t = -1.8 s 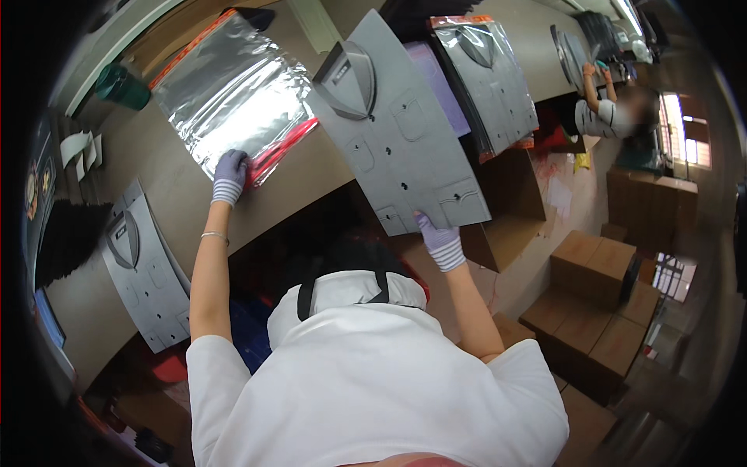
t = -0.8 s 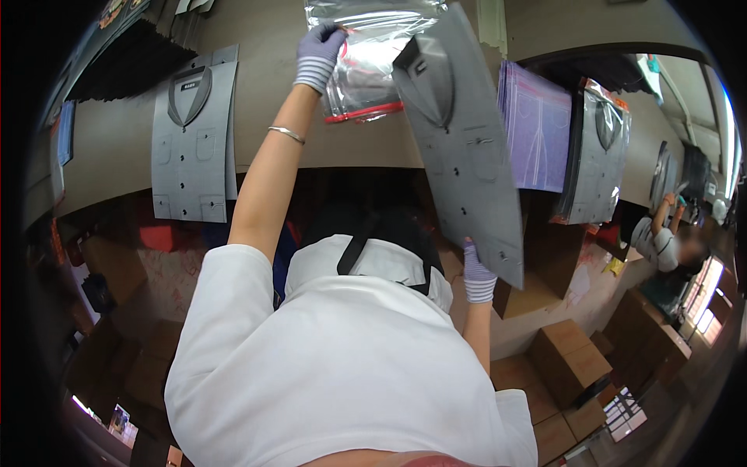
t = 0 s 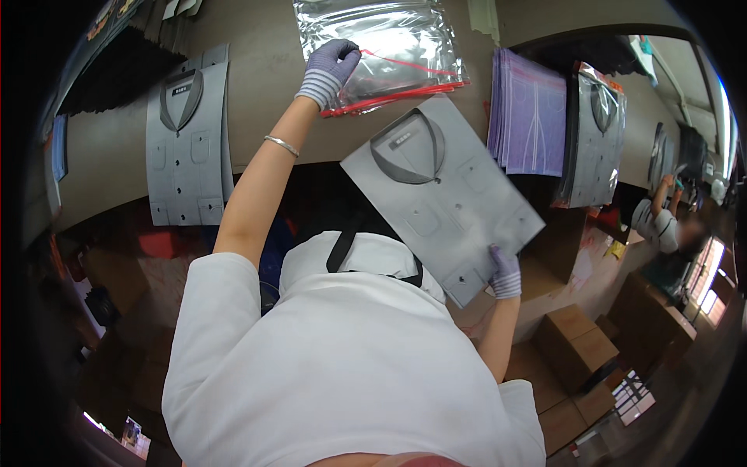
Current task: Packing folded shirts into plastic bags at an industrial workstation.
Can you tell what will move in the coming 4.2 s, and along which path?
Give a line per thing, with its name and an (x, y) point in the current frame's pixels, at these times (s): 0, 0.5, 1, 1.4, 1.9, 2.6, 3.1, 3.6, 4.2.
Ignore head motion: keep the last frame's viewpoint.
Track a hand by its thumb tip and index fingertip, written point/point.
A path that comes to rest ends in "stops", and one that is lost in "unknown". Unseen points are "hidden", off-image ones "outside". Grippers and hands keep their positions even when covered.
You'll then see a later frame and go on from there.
gray folded shirt: (446, 196) (444, 150) (443, 141) (429, 151) (437, 131) (405, 125) (396, 128) (400, 133) (374, 83)
clear plastic bag with orange header: (379, 41) (371, 31) (370, 28) (370, 28) (382, 34) (379, 33) (390, 100) (398, 133) (373, 76)
left hand: (357, 54)/(355, 50) (363, 82)/(358, 70) (327, 92)/(326, 90) (301, 88)/(299, 85) (340, 94)/(339, 92) (336, 82)/(331, 82) (345, 186)/(342, 186) (364, 252)/(364, 247) (383, 178)/(386, 176)
right hand: (495, 247)/(493, 240) (496, 200)/(496, 188) (493, 200)/(493, 187) (483, 208)/(483, 196) (464, 198)/(461, 189) (462, 62)/(465, 62) (467, 169)/(469, 167) (474, 191)/(478, 180) (421, 167)/(419, 160)

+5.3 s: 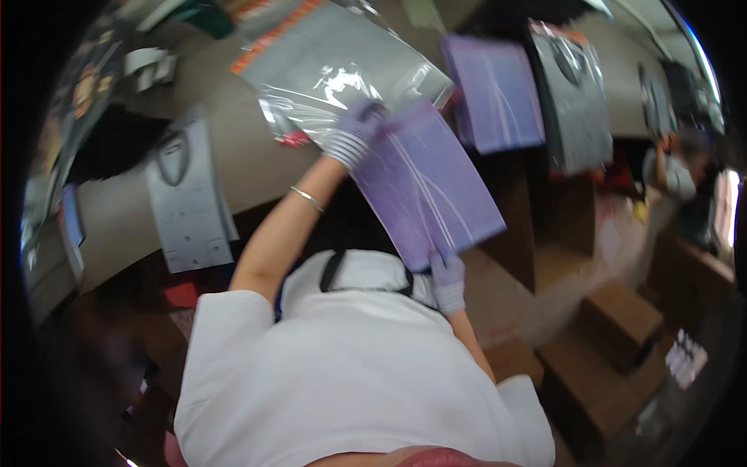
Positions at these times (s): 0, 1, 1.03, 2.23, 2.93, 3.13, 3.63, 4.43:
gray folded shirt: (344, 76) (358, 124) (357, 125) (321, 110) (557, 134) (618, 155) (573, 90) (585, 98)
clear plastic bag with orange header: (341, 72) (355, 125) (354, 125) (317, 108) (551, 131) (615, 158) (573, 90) (585, 98)
purple folded trousers: (426, 184) (341, 114) (339, 115) (309, 100) (580, 134) (624, 154) (589, 106) (595, 105)
gray folded shirt: (189, 198) (189, 198) (189, 198) (189, 198) (189, 198) (189, 198) (188, 197) (356, 82)
left hand: (384, 114)/(384, 110) (319, 191)/(332, 198) (325, 194)/(339, 202) (255, 182)/(276, 166) (252, 175)/(265, 164) (251, 185)/(261, 177) (224, 206)/(210, 201) (307, 87)/(307, 62)
right hand: (440, 249)/(441, 249) (364, 199)/(360, 189) (355, 201)/(351, 190) (388, 149)/(382, 148) (650, 176)/(642, 157) (635, 112)/(634, 115) (546, 67)/(544, 67) (424, 160)/(428, 135)

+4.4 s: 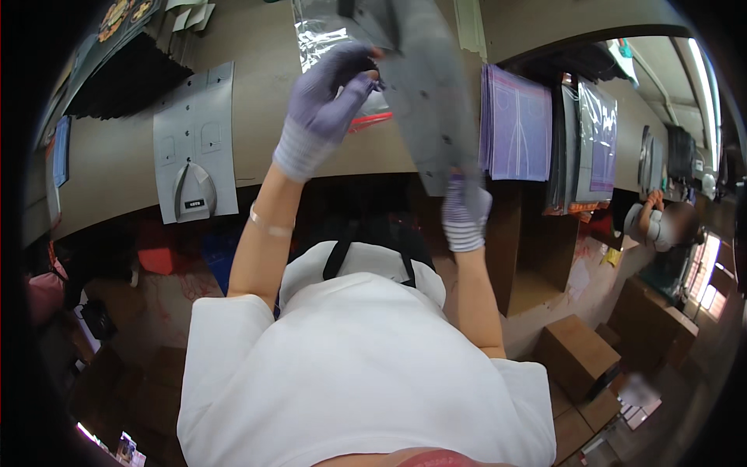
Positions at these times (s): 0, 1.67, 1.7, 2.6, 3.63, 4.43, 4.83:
gray folded shirt: (423, 88) (433, 181) (435, 168) (451, 156) (410, 138) (404, 123) (399, 130)
clear plastic bag with orange header: (333, 41) (370, 41) (371, 41) (371, 44) (376, 53) (375, 48) (380, 64)
left hand: (370, 77)/(376, 50) (363, 79)/(357, 76) (364, 85)/(359, 80) (337, 107)/(333, 102) (344, 94)/(333, 95) (336, 101)/(331, 98) (330, 124)/(329, 121)
right hand: (451, 173)/(460, 151) (497, 233)/(498, 219) (491, 224)/(493, 211) (487, 224)/(489, 209) (466, 148)/(464, 147) (462, 81)/(462, 79) (459, 107)/(457, 104)

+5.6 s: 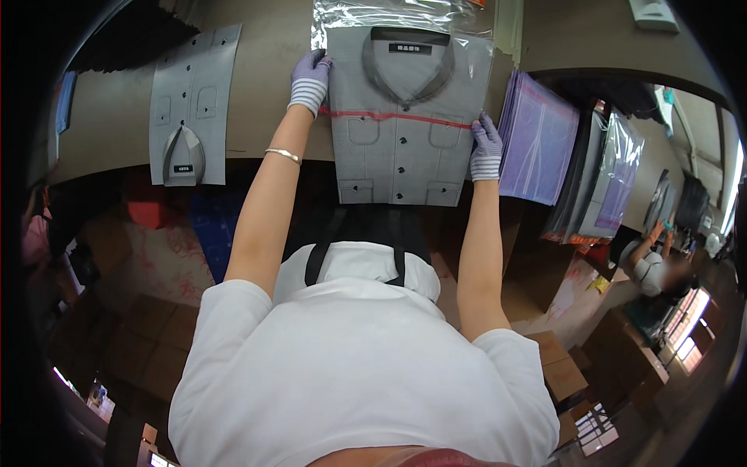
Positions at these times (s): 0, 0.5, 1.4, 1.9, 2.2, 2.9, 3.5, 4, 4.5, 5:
gray folded shirt: (403, 120) (407, 130) (345, 132) (350, 150) (450, 164) (414, 90) (441, 80) (403, 74) (384, 86) (367, 106)
clear plastic bag with orange header: (403, 53) (408, 69) (337, 123) (345, 145) (446, 170) (413, 87) (442, 80) (399, 74) (391, 95) (366, 106)
purple folded trousers: (540, 142) (540, 142) (540, 142) (540, 142) (538, 143) (533, 144) (466, 219) (444, 222) (422, 131) (381, 75)
left hand: (329, 59)/(322, 53) (343, 99)/(338, 90) (289, 162)/(294, 163) (321, 197)/(320, 192) (358, 185)/(363, 182) (381, 153)/(384, 143) (424, 121)/(423, 116) (404, 121)/(403, 115) (399, 134)/(400, 127) (316, 167)/(324, 173)
right hand: (473, 122)/(477, 113) (481, 126)/(485, 117) (433, 121)/(438, 112) (441, 172)/(442, 170) (519, 204)/(533, 180) (519, 182)/(496, 193) (435, 267)/(427, 271) (406, 276)/(411, 266) (406, 187)/(401, 181) (366, 187)/(367, 179)

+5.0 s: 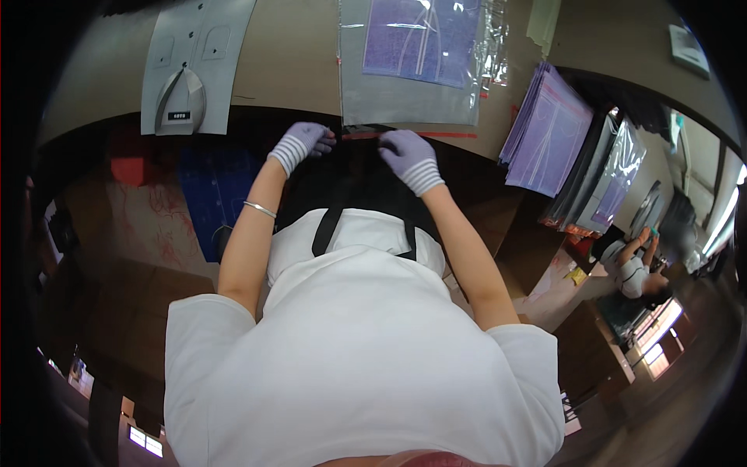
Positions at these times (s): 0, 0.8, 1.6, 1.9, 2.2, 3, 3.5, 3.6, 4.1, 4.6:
gray folded shirt: (411, 64) (380, 72) (448, 39) (583, 145) (657, 239) (646, 241) stops
clear plastic bag with orange header: (411, 64) (386, 70) (403, 30) (570, 131) (656, 239) (617, 193) stops
purple folded trousers: (420, 37) (400, 44) (408, 16) (564, 135) hidden hidden hidden hidden hidden hidden
gray folded shirt: (193, 61) (193, 61) (193, 61) (193, 61) (193, 61) (286, 10) (377, 100) (375, 102) (550, 95) (552, 171)
clear plastic bag with orange header: (495, 47) (495, 47) (495, 47) (495, 47) (495, 47) (495, 47) (495, 47) (495, 47) (495, 47) (429, 2)
left hand: (330, 123)/(337, 130) (305, 113)/(313, 124) (247, 72)/(269, 59) (239, 82)/(258, 71) (273, 70)/(280, 67) (220, 107)/(221, 85) (327, 171)/(336, 160) (324, 174)/(333, 163) (367, 132)/(370, 126) (399, 65)/(403, 62)
right hand: (385, 148)/(386, 140) (550, 237)/(554, 237) (442, 65)/(450, 64) (615, 225)/(617, 213) (641, 273)/(644, 268) (536, 163)/(486, 148) (475, 148)/(469, 143) (467, 138)/(456, 137) (567, 187)/(566, 172) (526, 250)/(537, 245)

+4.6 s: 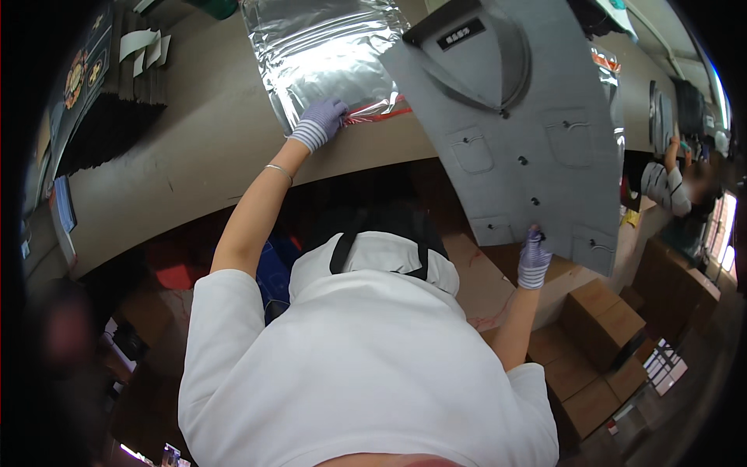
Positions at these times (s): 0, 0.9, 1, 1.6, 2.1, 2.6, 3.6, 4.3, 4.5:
gray folded shirt: (516, 138) (508, 176) (477, 200) (435, 166) (438, 157) (386, 135) (365, 128) (367, 133) (373, 124)
clear plastic bag with orange header: (329, 53) (331, 63) (328, 70) (327, 69) (336, 78) (339, 58) (331, 75) (335, 98) (350, 112)
left hand: (341, 116)/(344, 111) (303, 67)/(305, 65) (309, 71)/(310, 69) (304, 126)/(298, 122) (325, 148)/(323, 143) (308, 104)/(303, 106) (308, 158)/(306, 155) (305, 141)/(302, 141) (331, 190)/(328, 188)
right hand: (534, 226)/(544, 215) (550, 251)/(551, 243) (551, 257)/(549, 253) (495, 221)/(494, 209) (482, 217)/(481, 208) (443, 158)/(442, 160) (451, 123)/(448, 115) (431, 97)/(434, 93) (452, 155)/(454, 153)

